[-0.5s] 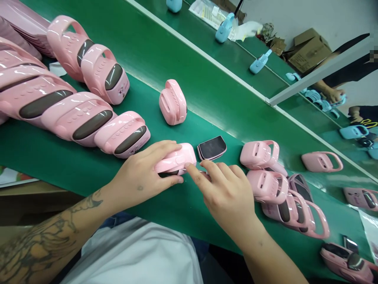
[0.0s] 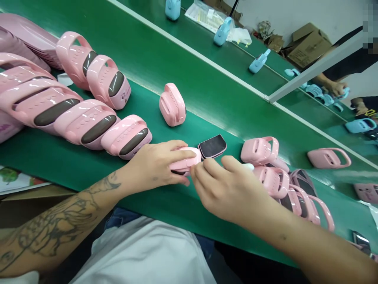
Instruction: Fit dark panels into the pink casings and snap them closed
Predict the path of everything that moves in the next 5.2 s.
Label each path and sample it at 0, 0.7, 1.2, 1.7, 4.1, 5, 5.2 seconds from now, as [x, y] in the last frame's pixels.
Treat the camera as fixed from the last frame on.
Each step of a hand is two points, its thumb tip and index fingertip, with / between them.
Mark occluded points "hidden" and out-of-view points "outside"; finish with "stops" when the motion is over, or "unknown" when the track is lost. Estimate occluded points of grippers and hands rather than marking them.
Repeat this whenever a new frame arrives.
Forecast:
pink casing with handle: [186, 160] [180, 153] [177, 170] [205, 114] [215, 135] [189, 184] [189, 185]
small white screwdriver: [248, 167] [215, 162] [223, 164] stops
left hand: [190, 175]/[194, 157] [184, 168]/[183, 140] [190, 156]/[179, 149] [222, 139]/[201, 94] [198, 138]/[202, 95] [188, 204]/[195, 169] [189, 203]/[195, 169]
right hand: [203, 175]/[204, 179] [231, 168]/[216, 162] [182, 197]/[197, 162] [221, 129]/[221, 110] unknown

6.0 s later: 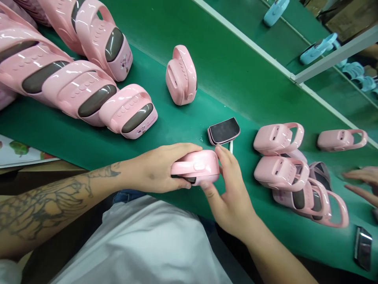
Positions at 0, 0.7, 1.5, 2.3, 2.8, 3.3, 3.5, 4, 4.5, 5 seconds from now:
pink casing with handle: [197, 167] [197, 167] [202, 166] [206, 164] [207, 173] [206, 173] [206, 173] [201, 175] [204, 176] [201, 169]
left hand: [189, 182]/[205, 149] [196, 183]/[206, 164] [197, 179]/[214, 155] [201, 178]/[216, 159] [199, 184]/[215, 171] [200, 183]/[217, 172] [201, 184]/[222, 170] [203, 189]/[215, 159] [204, 188]/[221, 158] [202, 183]/[213, 156]
right hand: [200, 182]/[215, 146] [199, 185]/[215, 162] [198, 183]/[219, 150] [203, 184]/[218, 151] [205, 190]/[201, 143] [206, 188]/[201, 147] [206, 188]/[202, 147] [206, 201]/[206, 154] [205, 191]/[206, 154] [209, 187]/[210, 149]

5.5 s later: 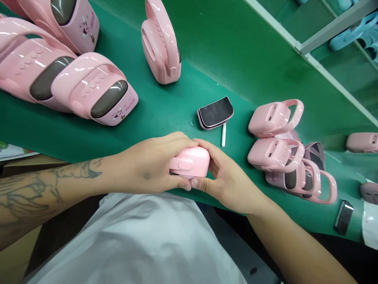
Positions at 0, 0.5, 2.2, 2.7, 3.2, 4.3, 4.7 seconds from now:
pink casing with handle: [191, 163] [189, 165] [173, 164] [102, 147] outside stops
pink casing with handle: [161, 44] [161, 44] [161, 44] [161, 44] [161, 44] [218, 65] [218, 53]
dark panel with pink rim: [216, 112] [216, 112] [216, 112] [216, 112] [217, 106] [243, 78] [235, 82]
left hand: [187, 179]/[200, 153] [190, 178]/[200, 150] [148, 160]/[158, 153] unknown
right hand: [186, 182]/[190, 141] [187, 179]/[191, 140] [211, 158]/[198, 142] [231, 106]/[231, 101] [232, 97]/[229, 103] [236, 90]/[234, 85] [216, 109]/[231, 79]

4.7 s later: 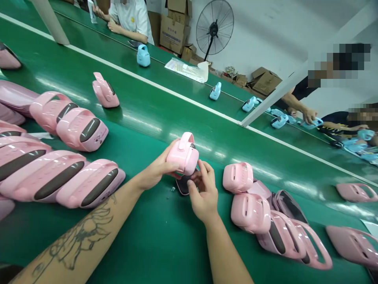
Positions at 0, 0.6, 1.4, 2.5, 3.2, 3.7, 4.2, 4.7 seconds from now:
pink casing with handle: [183, 155] [185, 170] [187, 174] [188, 174] [188, 174] [187, 174] stops
dark panel with pink rim: [196, 170] [193, 178] [194, 180] [194, 182] [195, 182] [192, 183] [190, 185] [187, 187]
left hand: [185, 170]/[192, 142] [190, 169]/[194, 156] [194, 178]/[195, 161] [196, 179]/[196, 159] [197, 180]/[196, 160] [199, 178]/[192, 156] [199, 178]/[194, 160] [201, 175]/[194, 164]
right hand: [192, 181]/[197, 161] [177, 195]/[202, 168] [180, 197]/[204, 165] [180, 198]/[203, 167] [180, 198]/[204, 166] [180, 197]/[201, 170] [177, 202]/[199, 169] [177, 199]/[200, 166]

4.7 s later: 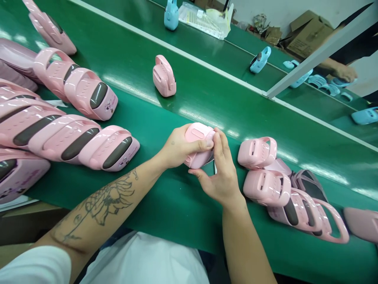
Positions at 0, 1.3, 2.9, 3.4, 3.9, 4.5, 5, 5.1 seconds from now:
pink casing with handle: [198, 144] [230, 130] [206, 146] [201, 141] [204, 116] [240, 109] [258, 116] [258, 116]
pink casing with handle: [164, 77] [164, 77] [164, 77] [164, 77] [164, 77] [214, 96] [184, 108] [178, 115]
left hand: [217, 144]/[208, 134] [213, 148]/[211, 114] [162, 99]/[182, 119] [159, 107]/[181, 126] [168, 82]/[195, 103] [221, 113]/[209, 85] [189, 104]/[184, 106] [177, 113]/[179, 116]
right hand: [189, 168]/[217, 133] [222, 155]/[219, 133] [194, 167]/[213, 137] [245, 139]/[208, 125] [202, 127]/[216, 111] [240, 107]/[248, 108] [212, 146]/[211, 148] [192, 164]/[194, 162]

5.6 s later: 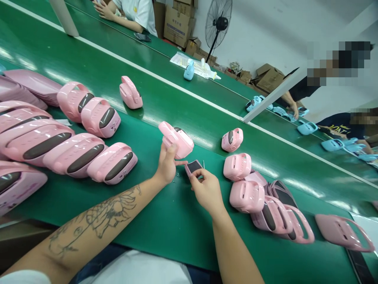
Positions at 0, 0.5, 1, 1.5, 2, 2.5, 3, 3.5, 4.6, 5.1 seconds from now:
pink casing with handle: [177, 141] [177, 149] [172, 138] [174, 133] [178, 131] [197, 150] [200, 155] [197, 153] [191, 164] [191, 164]
dark panel with pink rim: [194, 167] [198, 165] [190, 161] [186, 162] [191, 166] [221, 160] [217, 163] [216, 160] [201, 168] [199, 168]
left hand: [176, 142]/[176, 136] [176, 155]/[175, 142] [160, 134]/[174, 131] [161, 122]/[180, 129] [171, 132]/[178, 125] [199, 153]/[198, 144] [204, 158]/[201, 147] [202, 174]/[197, 138] [206, 164]/[203, 159] [204, 165]/[200, 155]
right hand: [192, 175]/[191, 179] [193, 168]/[191, 173] [184, 174]/[181, 179] [214, 157]/[200, 161] [200, 160]/[181, 159] [223, 155]/[205, 152] [212, 157]/[197, 150] [218, 159]/[192, 157] [184, 188]/[206, 152] [182, 189]/[205, 153]

